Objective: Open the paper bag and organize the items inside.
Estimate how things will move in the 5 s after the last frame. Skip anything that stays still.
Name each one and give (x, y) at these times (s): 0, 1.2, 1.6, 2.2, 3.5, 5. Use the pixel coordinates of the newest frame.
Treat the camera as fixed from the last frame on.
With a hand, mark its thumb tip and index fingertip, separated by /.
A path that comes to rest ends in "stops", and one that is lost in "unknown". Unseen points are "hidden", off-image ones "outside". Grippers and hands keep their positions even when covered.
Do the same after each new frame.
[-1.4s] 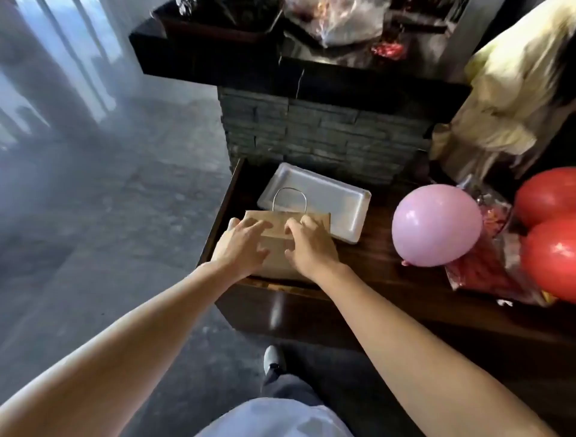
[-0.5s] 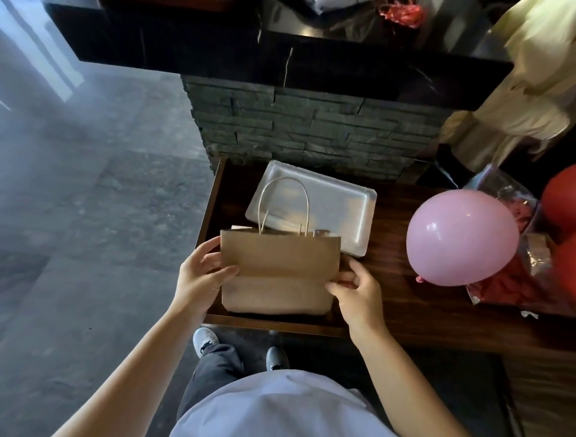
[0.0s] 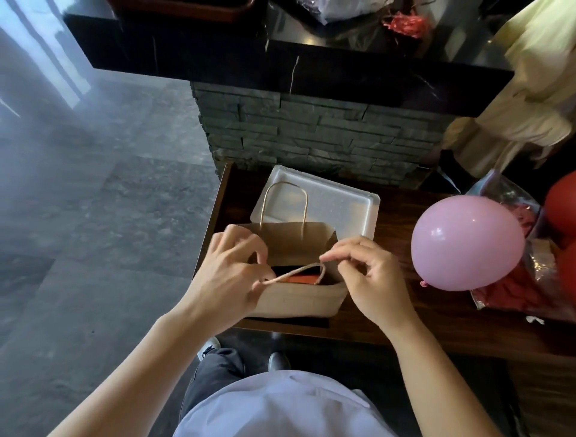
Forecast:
brown paper bag: (288, 272) (297, 284) (291, 291) (288, 296) (299, 291) (311, 279)
small red drink carton: hidden hidden hidden (299, 297) (318, 299) (339, 280)
left hand: (271, 287)/(272, 283) (302, 265)/(293, 266) unknown
right hand: (340, 259)/(320, 257) (298, 307)/(304, 309) (284, 304)/(284, 305) (326, 309)/(308, 290) (329, 312)/(296, 279) (362, 279)/(344, 278)

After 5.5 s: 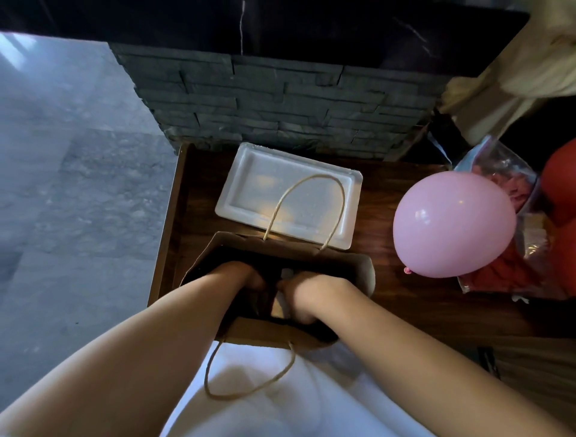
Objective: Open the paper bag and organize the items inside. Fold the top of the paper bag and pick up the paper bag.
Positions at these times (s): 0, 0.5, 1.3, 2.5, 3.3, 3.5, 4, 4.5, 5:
brown paper bag: (279, 290) (279, 299) (271, 279) (275, 286) (259, 286) (251, 283) (258, 273) (248, 266) (269, 298)
right hand: (295, 313)/(282, 284) (294, 313)/(292, 301) (387, 330)/(391, 312) (327, 315)/(327, 297) (336, 306)/(335, 306) (329, 317)/(327, 315) (322, 322)/(330, 320) (311, 323)/(316, 327) (333, 275)/(338, 249)

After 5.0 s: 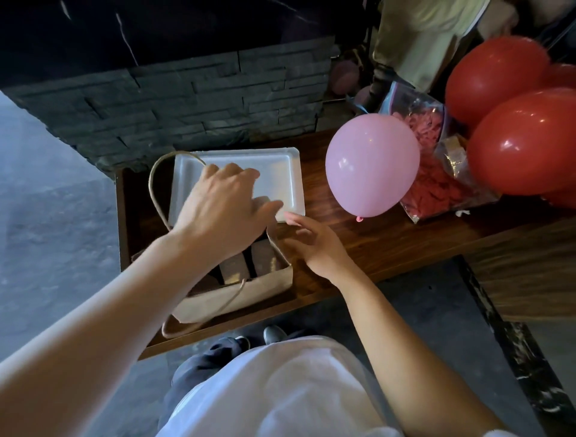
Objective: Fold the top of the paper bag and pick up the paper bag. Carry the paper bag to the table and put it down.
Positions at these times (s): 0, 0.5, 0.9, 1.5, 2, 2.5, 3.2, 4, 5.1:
brown paper bag: (229, 275) (228, 271) (224, 271) (224, 273) (216, 283) (224, 280) (228, 280) (226, 277) hidden
left hand: (274, 195)/(255, 178) (273, 210)/(274, 204) (271, 207)/(268, 200) (278, 212)/(282, 202) (164, 313)/(178, 289) (165, 262)/(175, 282) (189, 294)/(189, 285) (198, 290)/(203, 282) unknown
right hand: (285, 239)/(283, 215) (279, 241)/(273, 242) (283, 246)/(274, 250) (285, 255)/(282, 261) (268, 292)/(252, 262) (262, 241)/(275, 254) (260, 269)/(257, 263) (254, 274)/(254, 269) unknown

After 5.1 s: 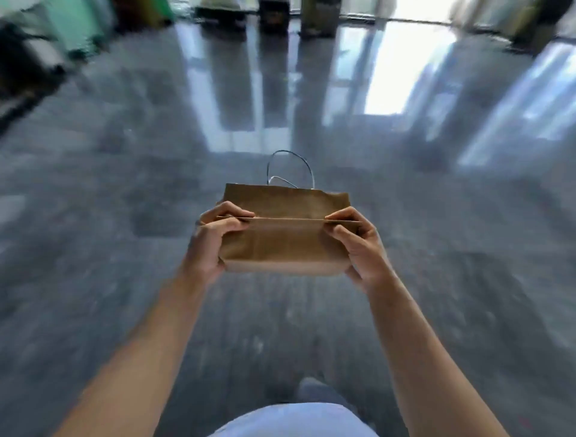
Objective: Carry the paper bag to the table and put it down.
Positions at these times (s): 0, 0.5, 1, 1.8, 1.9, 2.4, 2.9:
brown paper bag: (285, 230) (75, 172) (9, 85) outside outside outside outside
left hand: (247, 231)/(252, 220) (37, 185)/(36, 177) outside outside outside outside outside
right hand: (321, 230)/(328, 228) (104, 160)/(104, 153) (33, 75)/(27, 65) outside outside outside outside

